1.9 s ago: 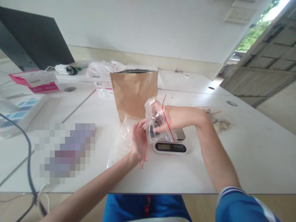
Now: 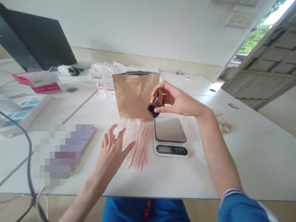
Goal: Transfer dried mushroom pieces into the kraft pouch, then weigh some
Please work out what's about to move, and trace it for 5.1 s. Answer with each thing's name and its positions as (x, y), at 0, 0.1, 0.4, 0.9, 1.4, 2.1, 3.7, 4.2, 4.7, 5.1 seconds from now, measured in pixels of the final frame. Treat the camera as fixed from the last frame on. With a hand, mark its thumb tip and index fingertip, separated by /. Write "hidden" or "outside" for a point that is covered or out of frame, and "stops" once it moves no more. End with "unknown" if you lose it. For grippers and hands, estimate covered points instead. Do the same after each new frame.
clear zip bag with red seal: (225, 126) (225, 126) (225, 126) (225, 126) (225, 126) (225, 126) hidden (208, 115) (137, 118) (140, 122)
dark brown dried mushroom pieces: (156, 104) (156, 102) (158, 91) (160, 67) (143, 59) (141, 68) hidden hidden hidden hidden
handful of cream and dark mushroom pieces: (224, 128) (224, 128) (224, 128) (224, 128) (224, 128) (224, 128) (224, 128) (215, 120) (137, 117) (138, 115)
left hand: (133, 141)/(125, 129) (133, 141)/(127, 127) (134, 147)/(142, 138) (135, 148)/(140, 136) (136, 149)/(140, 139) (136, 149)/(137, 139) (136, 147)/(137, 142) (133, 139)/(138, 137) (142, 115)/(150, 123) (139, 120)/(143, 133)
right hand: (154, 112)/(154, 98) (153, 108)/(154, 94) (153, 95)/(155, 80) (151, 68)/(158, 54) (137, 64)/(143, 53) (135, 72)/(135, 62) unknown

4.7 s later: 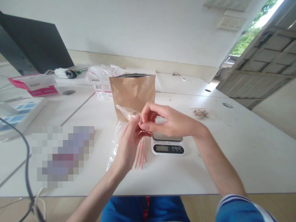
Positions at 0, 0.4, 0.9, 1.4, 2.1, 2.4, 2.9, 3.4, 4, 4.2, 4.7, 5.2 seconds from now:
clear zip bag with red seal: (133, 118) (136, 122) (125, 128) (134, 132) (135, 126) (137, 126) (136, 131) (137, 134) (137, 131) (134, 130) stops
handful of cream and dark mushroom pieces: (133, 117) (134, 115) (125, 123) (135, 126) (126, 123) (132, 128) (133, 129) (133, 132) (135, 128) (135, 127) (136, 126) (153, 66)
left hand: (139, 116)/(146, 123) (136, 121)/(140, 133) (122, 123)/(119, 138) (119, 127)/(118, 145) (124, 123)/(136, 118) (121, 124)/(135, 120) (126, 126)/(136, 124) (126, 131)/(135, 130) (124, 124)/(133, 123) (123, 122)/(133, 121) (122, 126)/(131, 124) (121, 130)/(132, 127)
right hand: (141, 128)/(147, 123) (133, 124)/(143, 126) (144, 112)/(156, 116) (147, 119)/(158, 122) (144, 112)/(149, 121) (142, 116)/(146, 117) (129, 139)/(125, 127) (132, 144)/(131, 134) (134, 143)/(134, 136) (133, 141)/(129, 129) (133, 139)/(132, 127) (140, 76)/(149, 52)

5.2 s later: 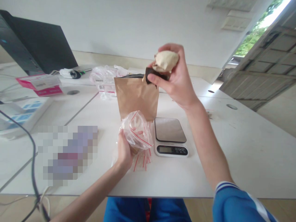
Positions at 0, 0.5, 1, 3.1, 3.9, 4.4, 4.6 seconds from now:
clear zip bag with red seal: (136, 132) (137, 132) (137, 133) (137, 132) (141, 135) (148, 134) (140, 135)
handful of cream and dark mushroom pieces: (162, 66) (141, 70) (139, 75) hidden hidden hidden hidden
tan dried mushroom chunk: (134, 150) (135, 150) (135, 151) (146, 60) hidden hidden hidden
left hand: (124, 130)/(136, 128) (125, 130)/(137, 128) (125, 131)/(137, 129) (125, 130)/(134, 128) (127, 128)/(138, 130) (136, 124)/(140, 129) (131, 124)/(131, 124)
right hand: (146, 77)/(155, 53) (137, 76)/(133, 65) (135, 75)/(134, 75) (146, 69)/(147, 52) (137, 115)/(140, 114) (157, 115)/(157, 114) (175, 108)/(173, 110)

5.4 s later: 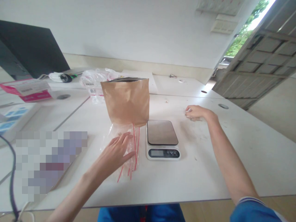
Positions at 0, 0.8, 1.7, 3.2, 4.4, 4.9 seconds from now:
clear zip bag with red seal: (194, 115) (139, 137) (138, 131) hidden (131, 131) (130, 131)
brown dried mushroom strips: hidden hidden (140, 126) (137, 129) (134, 123) (131, 67)
left hand: (136, 151)/(133, 138) (131, 125)/(135, 130) (129, 123)/(126, 135) unknown
right hand: (187, 115)/(185, 113) (151, 161)/(136, 148) (143, 120)/(155, 120) (137, 140)/(129, 125) (134, 126)/(127, 125) (127, 65)/(125, 63)

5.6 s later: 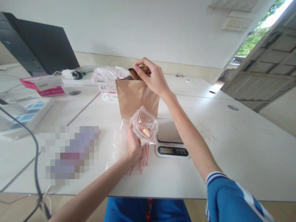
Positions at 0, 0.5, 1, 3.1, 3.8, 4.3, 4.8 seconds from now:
clear zip bag with red seal: (144, 126) (145, 126) (144, 127) hidden (150, 133) (155, 124) (131, 144)
small pale dried mushroom pieces: (146, 133) (146, 133) (146, 133) (149, 74) hidden hidden hidden
right hand: (133, 66)/(133, 69) (135, 74)/(133, 70) (132, 76)/(134, 74) (142, 76)/(140, 78) (151, 109)/(152, 114) (165, 100)/(162, 106) (174, 138)/(168, 141)

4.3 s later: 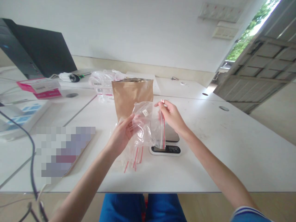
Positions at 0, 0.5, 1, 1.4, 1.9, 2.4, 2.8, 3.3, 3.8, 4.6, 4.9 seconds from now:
clear zip bag with red seal: (149, 123) (126, 143) stops
left hand: (135, 116)/(139, 116) (119, 124)/(114, 110) (134, 146)/(137, 134) (135, 144)/(131, 136) (136, 126)/(130, 133) (142, 75)/(142, 79) (140, 78)/(141, 82) (143, 78)/(140, 83) (175, 116)/(172, 119) (142, 77)/(141, 81) (144, 78)/(137, 92)
right hand: (156, 101)/(155, 107) (166, 136)/(161, 140) (179, 153)/(168, 149) (181, 150)/(170, 143) (194, 122)/(191, 119) stops

